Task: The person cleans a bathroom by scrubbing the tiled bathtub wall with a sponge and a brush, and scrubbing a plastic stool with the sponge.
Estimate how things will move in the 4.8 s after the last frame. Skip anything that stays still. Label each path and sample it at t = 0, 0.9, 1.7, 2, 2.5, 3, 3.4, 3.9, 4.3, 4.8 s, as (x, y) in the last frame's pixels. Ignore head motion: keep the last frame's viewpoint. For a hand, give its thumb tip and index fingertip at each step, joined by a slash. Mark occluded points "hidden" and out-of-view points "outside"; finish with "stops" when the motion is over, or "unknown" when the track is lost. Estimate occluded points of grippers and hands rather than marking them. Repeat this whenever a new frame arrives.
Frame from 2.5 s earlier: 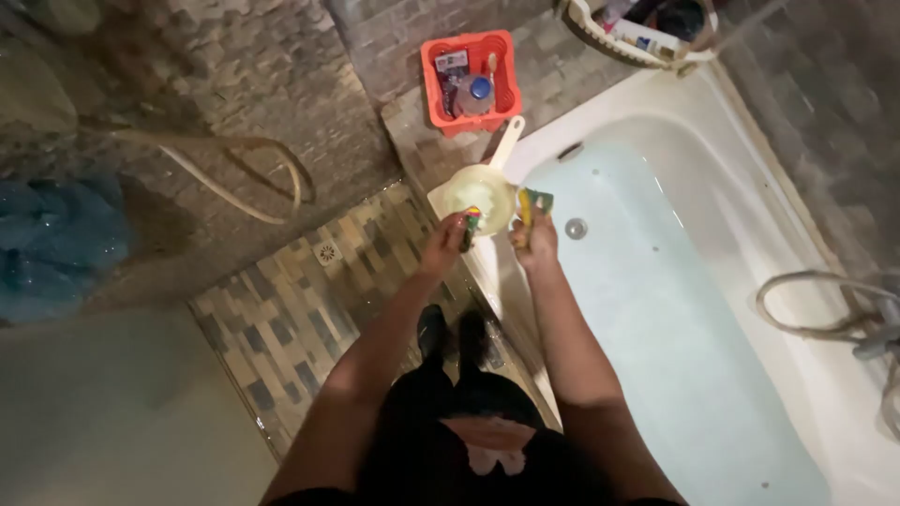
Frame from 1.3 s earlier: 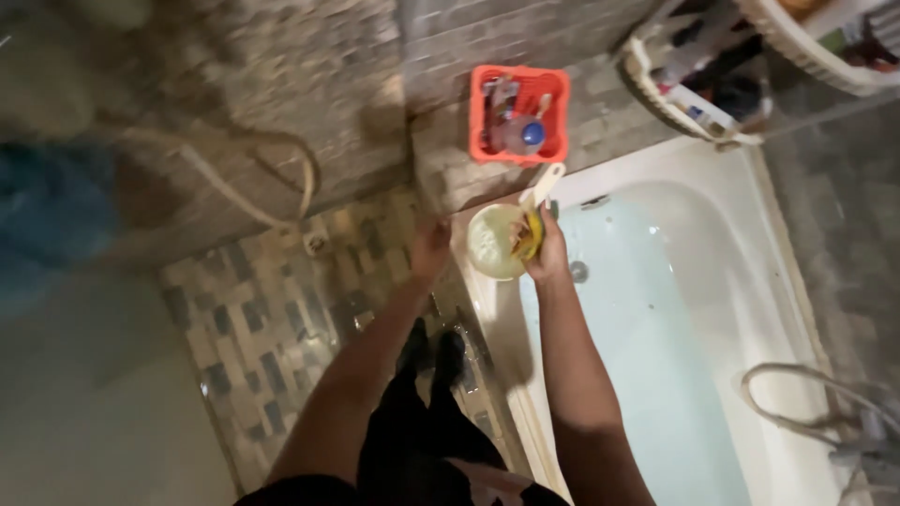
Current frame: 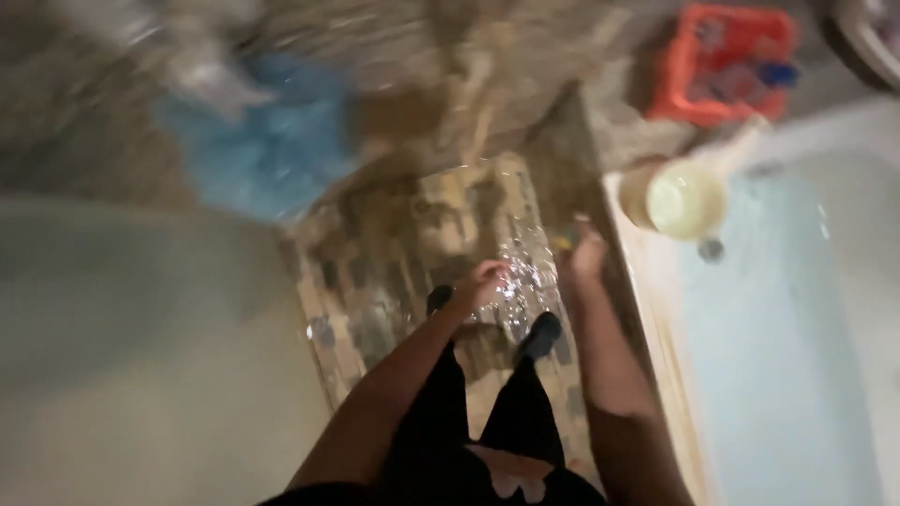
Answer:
yellow and green sponge: (565, 243) (478, 272) (511, 243) (505, 256) (529, 253) (553, 250) (535, 273) (540, 258) (534, 257) (526, 255)
left hand: (503, 269)/(509, 262) (481, 263)/(482, 252) (507, 242)/(514, 224) (491, 254)/(519, 235) (471, 196)/(498, 182) (486, 177)/(507, 163) (491, 172)/(506, 155) (498, 180)/(511, 162) (507, 203)/(514, 181) (493, 195)/(502, 174)
right hand: (582, 218)/(575, 218) (546, 297)/(567, 282) (515, 271)/(531, 261) (499, 256)/(523, 250) (539, 243)/(542, 241) (552, 250)/(556, 241) (559, 274)/(557, 266) (549, 266)/(553, 252) (522, 269)/(526, 250) (508, 232)/(514, 218)

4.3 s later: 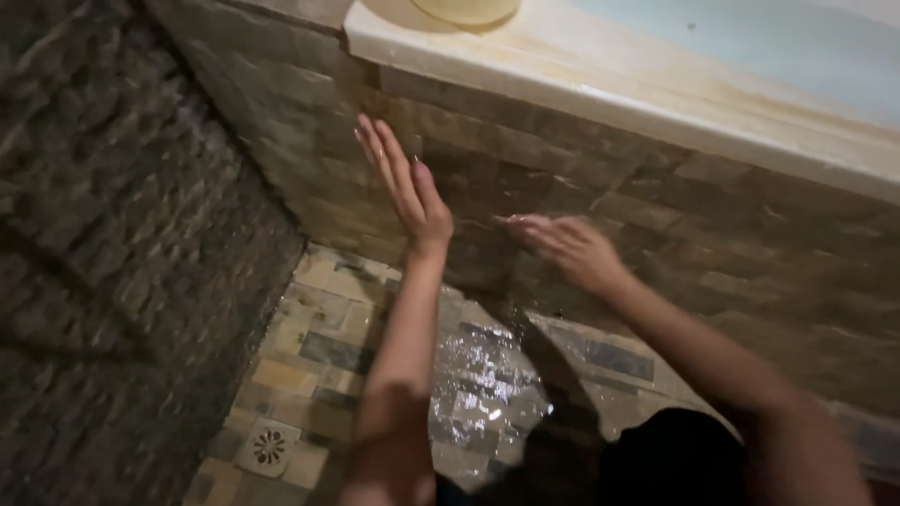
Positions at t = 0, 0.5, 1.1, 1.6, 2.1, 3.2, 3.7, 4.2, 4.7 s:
yellow and green sponge: (554, 185) (546, 186) (534, 188) (433, 188) (348, 67) (282, 59) (446, 125) (461, 121) (398, 138)
left hand: (416, 165)/(378, 125) (379, 181)/(346, 138) (493, 166)/(504, 99) (454, 167)/(386, 130) (363, 67)/(308, 57) (329, 60)/(312, 59) (464, 140)/(421, 106) (476, 138)/(436, 101) (424, 141)/(374, 136)
right hand: (553, 247)/(524, 220) (477, 224)/(457, 196) (553, 171)/(549, 144) (621, 187)/(605, 136) (640, 166)/(688, 87) (616, 161)/(676, 72) (614, 150)/(664, 69) (600, 170)/(662, 65) (597, 177)/(663, 79)

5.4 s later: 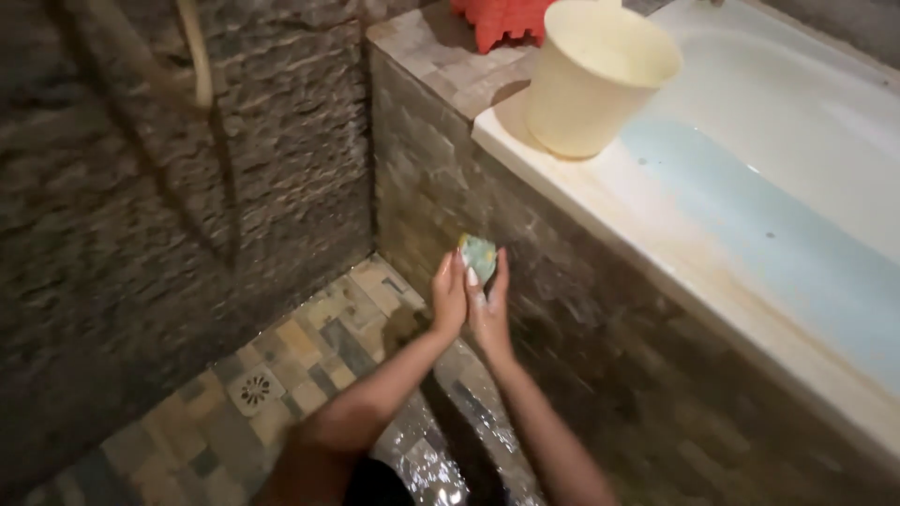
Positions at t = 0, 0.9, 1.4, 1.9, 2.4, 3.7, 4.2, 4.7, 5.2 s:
yellow and green sponge: (477, 257) (485, 349) outside outside outside outside outside outside outside
left hand: (459, 263)/(469, 264) (441, 385)/(455, 366) outside outside unknown
right hand: (471, 280)/(496, 253) (458, 302)/(457, 328) outside outside outside outside outside outside outside

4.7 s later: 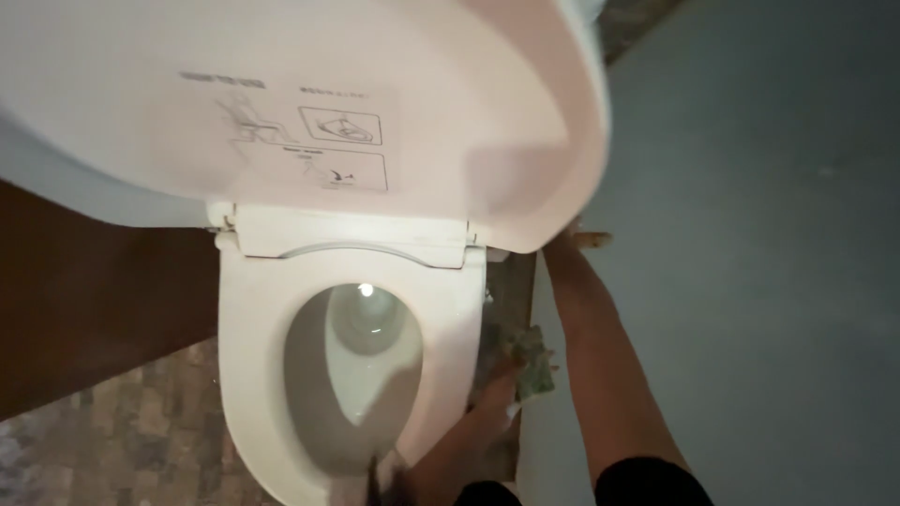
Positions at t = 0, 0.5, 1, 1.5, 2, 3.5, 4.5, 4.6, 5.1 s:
yellow and green sponge: (527, 363) (528, 370) (529, 373) (540, 391) (554, 433) outside outside outside outside
yellow scrub brush with orange bristles: (588, 239) (608, 271) (648, 343) outside outside outside outside outside outside
left hand: (524, 355)/(537, 347) (524, 361)/(537, 358) (527, 375)/(538, 366) (542, 385)/(551, 381) (568, 425)/(564, 415) outside outside outside outside
right hand: (531, 205)/(534, 195) (547, 217)/(550, 204) (583, 320)/(594, 305) (590, 383)/(596, 376) (571, 429)/(579, 431) outside outside outside outside

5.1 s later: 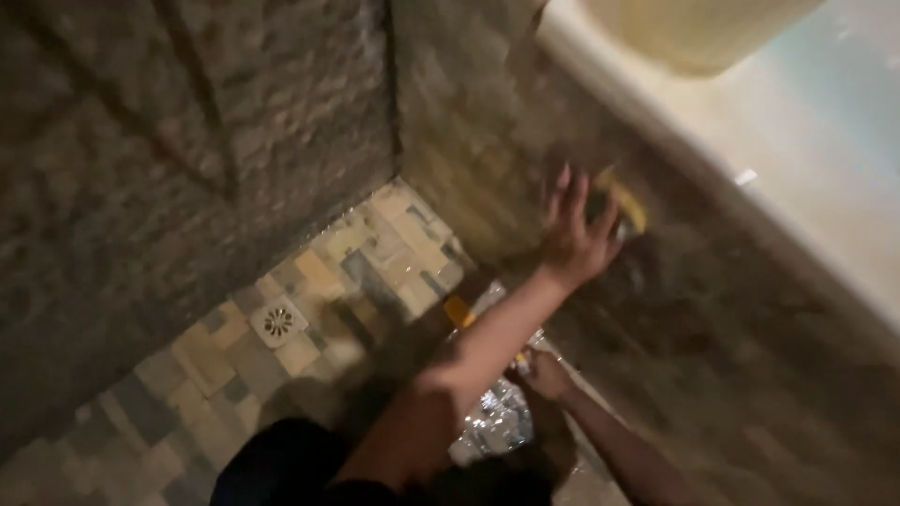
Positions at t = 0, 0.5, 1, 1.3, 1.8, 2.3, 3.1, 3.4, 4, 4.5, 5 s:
yellow and green sponge: (617, 205) (587, 141) (446, 72) (401, 80) (404, 78) (420, 85) (419, 88) (418, 90) (420, 79) (409, 42) (405, 48)
yellow scrub brush with orange bristles: (472, 323) (526, 279) (581, 153) (508, 154) (544, 100) (529, 169) (520, 136) (565, 77) (533, 165) (536, 98) (508, 69)
left hand: (623, 234)/(614, 195) (566, 121)/(572, 93) (446, 81)/(439, 51) (406, 89)/(399, 63) (407, 91)/(401, 64) (422, 97)/(417, 68) (424, 101)/(419, 70) (424, 102)/(421, 72) (426, 90)/(422, 61) (422, 58)/(414, 36) (412, 58)/(402, 29)
right hand: (516, 371)/(514, 350) (544, 327)/(546, 322) (574, 210)/(576, 201) (505, 192)/(507, 186) (513, 157)/(519, 147) (514, 182)/(517, 179) (506, 150)/(503, 147) (528, 130)/(526, 131) (514, 170)/(508, 169) (526, 129)/(519, 133) (506, 109)/(504, 116)

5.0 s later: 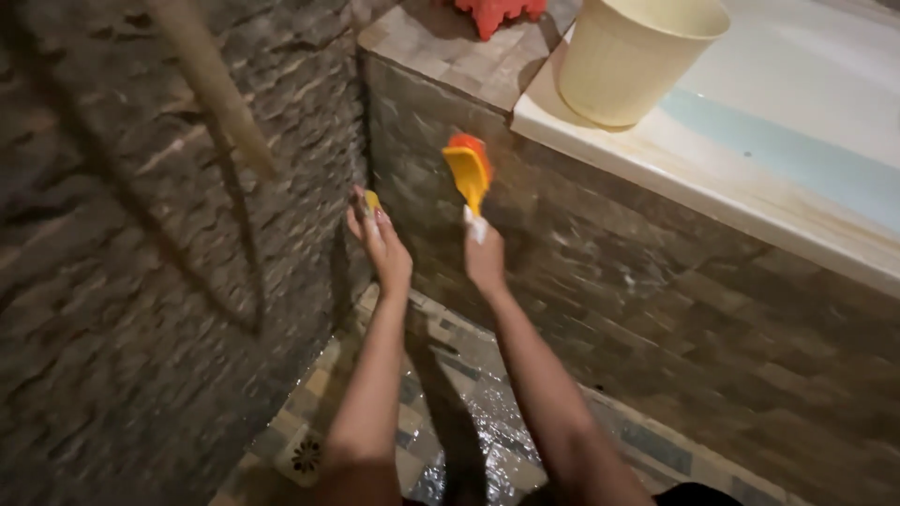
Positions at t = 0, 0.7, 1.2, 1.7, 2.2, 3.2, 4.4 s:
yellow and green sponge: (368, 205) (354, 205) (350, 203) (396, 148) (430, 158) (607, 225) (478, 186)
yellow scrub brush with orange bristles: (472, 187) (450, 143) (410, 109) (489, 298) (545, 293) (556, 315) (540, 269)
left hand: (380, 212)/(359, 189) (367, 217)/(348, 193) (362, 216)/(343, 191) (407, 165)/(394, 135) (448, 166)/(420, 140) (569, 192)/(573, 162) (475, 211)/(463, 189)
right hand: (486, 225)/(483, 230) (448, 196)/(444, 209) (414, 169)/(411, 178) (485, 320)/(483, 333) (543, 318)/(537, 332) (549, 334)/(541, 350) (535, 301)/(525, 304)

